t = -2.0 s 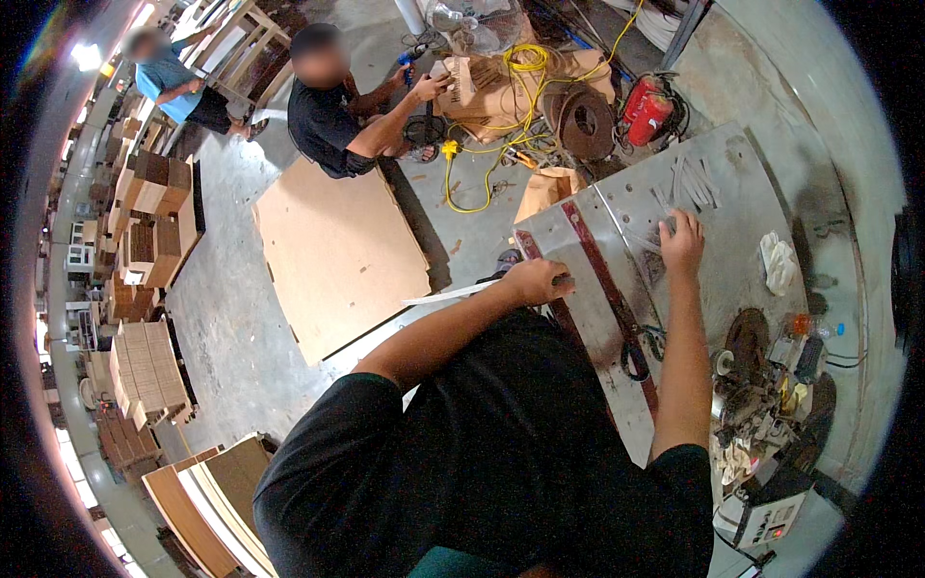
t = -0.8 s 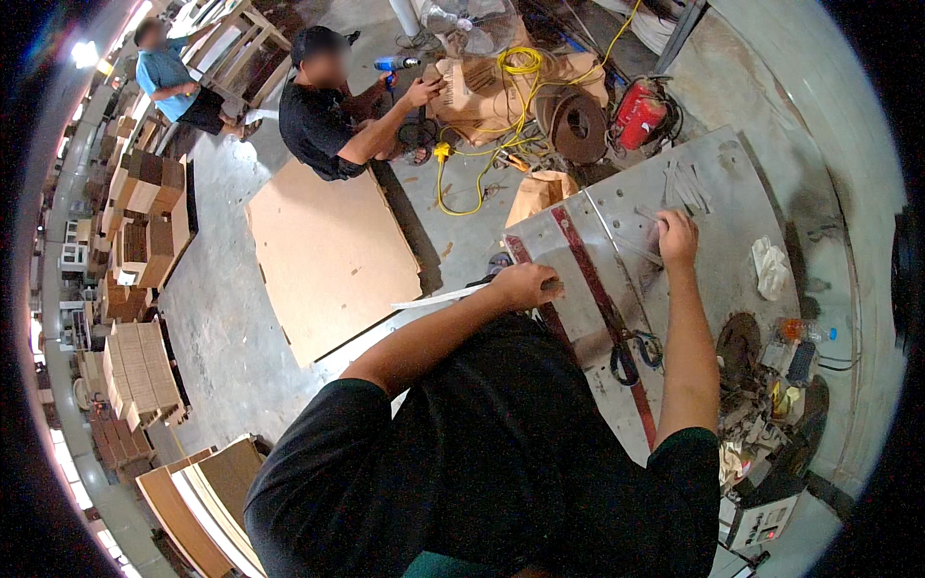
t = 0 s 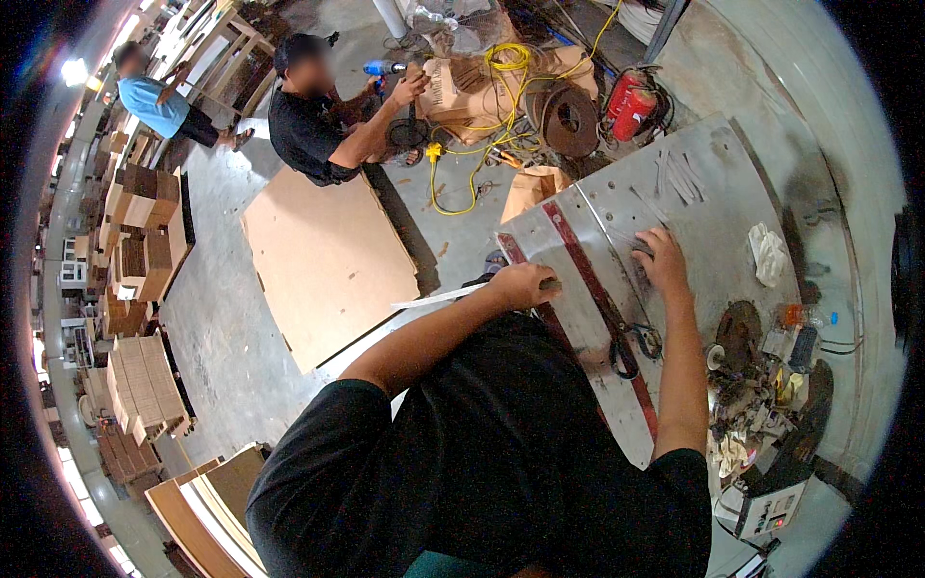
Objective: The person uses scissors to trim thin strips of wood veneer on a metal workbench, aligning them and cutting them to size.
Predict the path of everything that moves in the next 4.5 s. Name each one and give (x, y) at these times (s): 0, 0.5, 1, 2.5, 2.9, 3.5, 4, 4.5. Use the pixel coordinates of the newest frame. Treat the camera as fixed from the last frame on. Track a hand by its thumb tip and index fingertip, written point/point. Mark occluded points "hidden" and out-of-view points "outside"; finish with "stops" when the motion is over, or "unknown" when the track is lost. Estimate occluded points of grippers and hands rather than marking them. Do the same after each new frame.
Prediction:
long veneer strip: (477, 290) (475, 291) (487, 291) (504, 293) (502, 293) (487, 296) stops
right hand: (636, 253)/(641, 235) (623, 252)/(628, 239) (562, 284)/(562, 277) (566, 295)/(565, 294) (567, 296)/(565, 293) (566, 299)/(563, 297) (572, 293)/(568, 293) (565, 296)/(556, 297)

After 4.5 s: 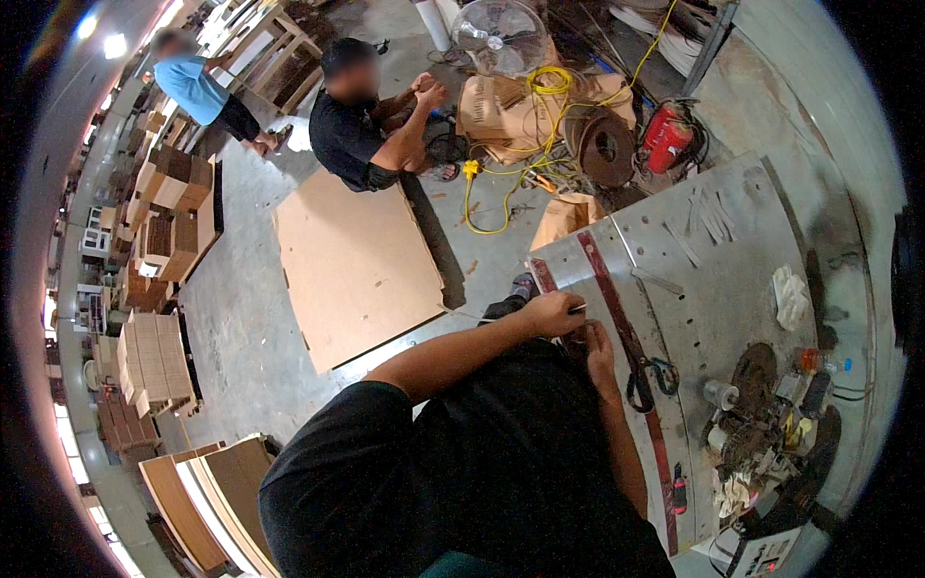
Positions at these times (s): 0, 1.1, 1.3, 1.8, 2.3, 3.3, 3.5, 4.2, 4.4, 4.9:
long veneer strip: (515, 318) (512, 313) (530, 314) (565, 297) (556, 282) (491, 189) (391, 116) (542, 284) (533, 293) (542, 300)
short veneer piece: (662, 283) (662, 283) (662, 283) (662, 283) (662, 283) (676, 286) (675, 279) (652, 257) (649, 269) (649, 264)
left hand: (582, 318)/(577, 315) (574, 327)/(575, 314) (581, 324)/(581, 310) (582, 315)/(587, 297) (579, 303)/(586, 287) (502, 185)/(493, 172) (377, 78)/(371, 76) (551, 291)/(556, 276) (559, 310)/(566, 295) (570, 317)/(573, 305)
right hand: (589, 325)/(580, 325) (594, 320)/(597, 315) (619, 318)/(617, 310) (638, 319)/(645, 311) (657, 300)/(669, 290) (676, 288)/(691, 276) (684, 292)/(696, 280) (666, 281)/(673, 275) (663, 285)/(663, 284) (651, 281)/(660, 267)

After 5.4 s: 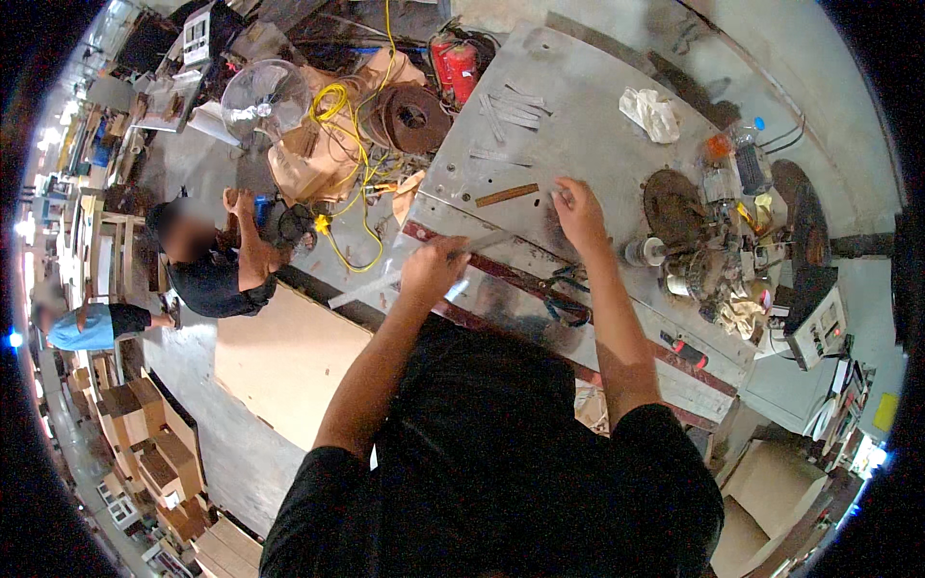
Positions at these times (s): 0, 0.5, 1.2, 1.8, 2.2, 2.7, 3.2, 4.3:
long veneer strip: (422, 263) (451, 245) (452, 224) (450, 226) (450, 226) (452, 224) (451, 222) (455, 240)
left hand: (467, 258)/(463, 243) (482, 234)/(477, 235) (476, 227)/(469, 215) (478, 225)/(472, 213) (479, 221)/(473, 210) (480, 222)/(472, 208) (478, 221)/(472, 208) (482, 242)/(473, 225)
right hand: (552, 197)/(557, 183) (536, 224)/(548, 204) (530, 212)/(541, 200) (532, 208)/(548, 199) (533, 210)/(540, 197) (534, 211)/(540, 197) (535, 210)/(540, 198) (585, 294)/(595, 272)

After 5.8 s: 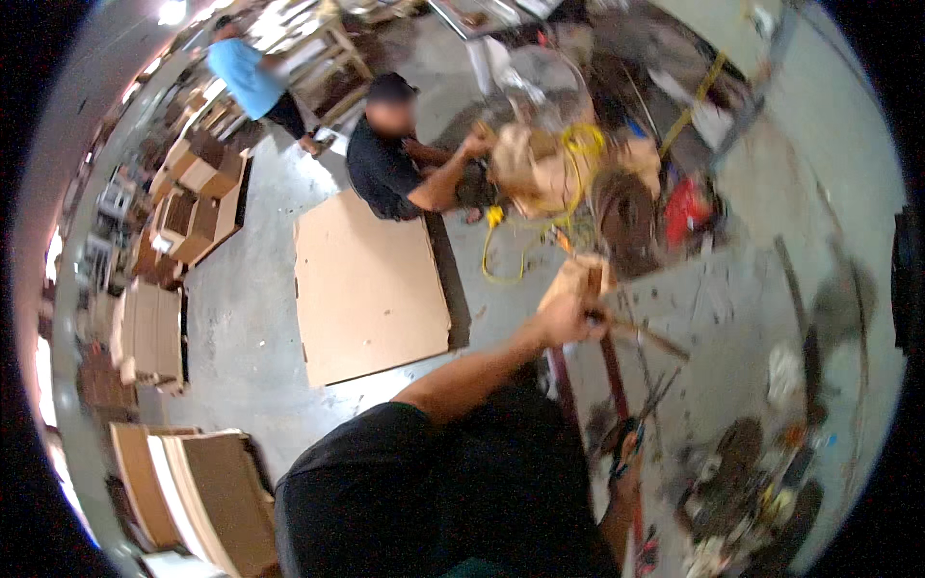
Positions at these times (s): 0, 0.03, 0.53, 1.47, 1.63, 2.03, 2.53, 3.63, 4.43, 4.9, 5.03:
long veneer strip: (604, 319) (605, 312) (617, 326) (615, 324) (612, 327) (615, 328) (585, 327) (557, 349) (571, 365) stops
short veneer piece: hidden hidden hidden hidden hidden hidden (676, 332) (673, 331) (674, 318) (680, 310) (670, 309)
black-handled scissors: (637, 423) (631, 421) (625, 400) (633, 386) (642, 384) (628, 397) (643, 373) (670, 406) stops
left hand: (602, 329)/(606, 313) (601, 325)/(606, 309) (630, 339)/(634, 326) (630, 343)/(635, 331) (632, 346)/(641, 334) (639, 346)/(643, 336) (613, 341)/(613, 330) (583, 364)/(582, 351) (583, 375)/(584, 363) stops
right hand: (637, 433)/(631, 417) (630, 430)/(625, 415) (612, 401)/(600, 403) (616, 382)/(614, 388) (625, 382)/(614, 386) (627, 387)/(622, 394) (623, 364)/(619, 370) (682, 334)/(679, 320) (678, 329)/(683, 317) (686, 319)/(691, 307) (677, 323)/(683, 311)

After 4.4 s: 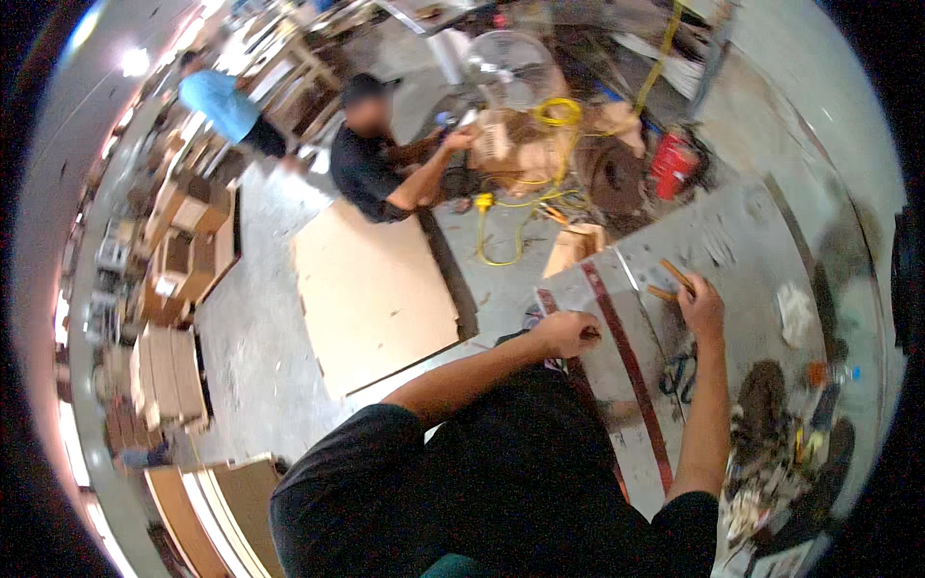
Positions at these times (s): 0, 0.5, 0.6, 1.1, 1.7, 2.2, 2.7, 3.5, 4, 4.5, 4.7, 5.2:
long veneer strip: (581, 335) (581, 335) (583, 334) (586, 335) (584, 337) (585, 336) (591, 336) (608, 326) (619, 333) (611, 320) (610, 326) (600, 332)
left hand: (594, 344)/(593, 332) (594, 344)/(592, 334) (595, 344)/(593, 333) (596, 344)/(594, 333) (594, 345)/(592, 336) (596, 346)/(594, 334) (600, 346)/(598, 336) (595, 335)/(600, 324) (585, 340)/(586, 330) (579, 330)/(578, 320) (588, 334)/(588, 325) (604, 343)/(605, 332)
right hand: (683, 286)/(688, 274) (691, 276)/(695, 263) (683, 281)/(687, 268) (689, 282)/(692, 271) (670, 292)/(675, 276) (674, 302)/(679, 285) (633, 316)/(636, 310) (647, 321)/(653, 321) (699, 335)/(698, 340) (685, 319)/(683, 322) (682, 327)/(680, 331) (652, 327)/(656, 332)

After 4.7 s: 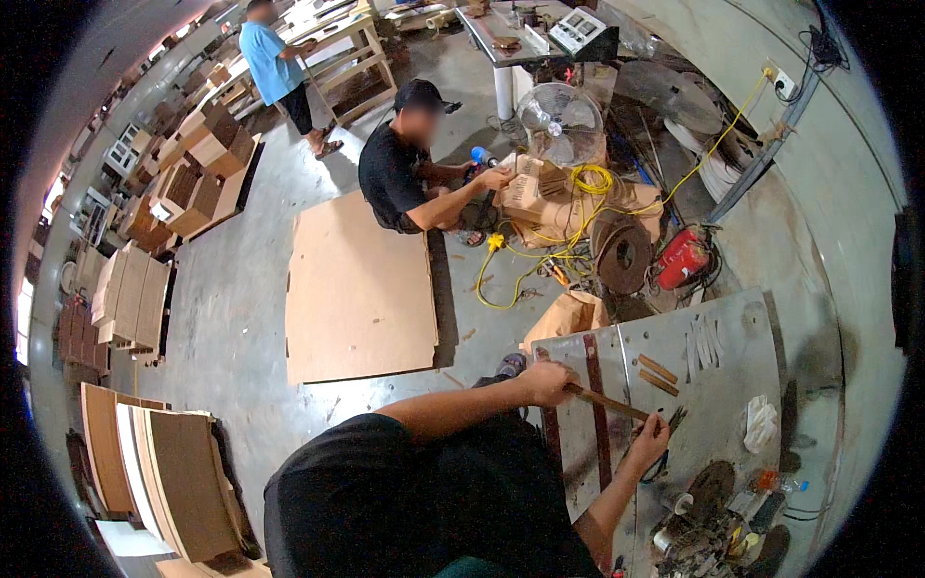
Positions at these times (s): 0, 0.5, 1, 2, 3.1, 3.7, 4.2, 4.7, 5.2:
long veneer strip: (590, 396) (579, 399) (568, 401) (576, 407) (578, 409) (580, 415) (576, 423) stops
left hand: (569, 397)/(571, 389) (581, 410)/(583, 400) (576, 414)/(576, 406) (575, 419)/(577, 409) (579, 417)/(580, 409) (571, 423)/(582, 413) (564, 423)/(572, 410) (555, 420)/(570, 409) (569, 426)/(575, 418)
right hand: (654, 415)/(650, 418) (627, 407)/(628, 412) (606, 420)/(615, 410) (605, 425)/(611, 413) (604, 425)/(605, 414) (651, 432)/(654, 430) (656, 391)/(664, 378) (645, 373)/(650, 367) (651, 384)/(656, 379)

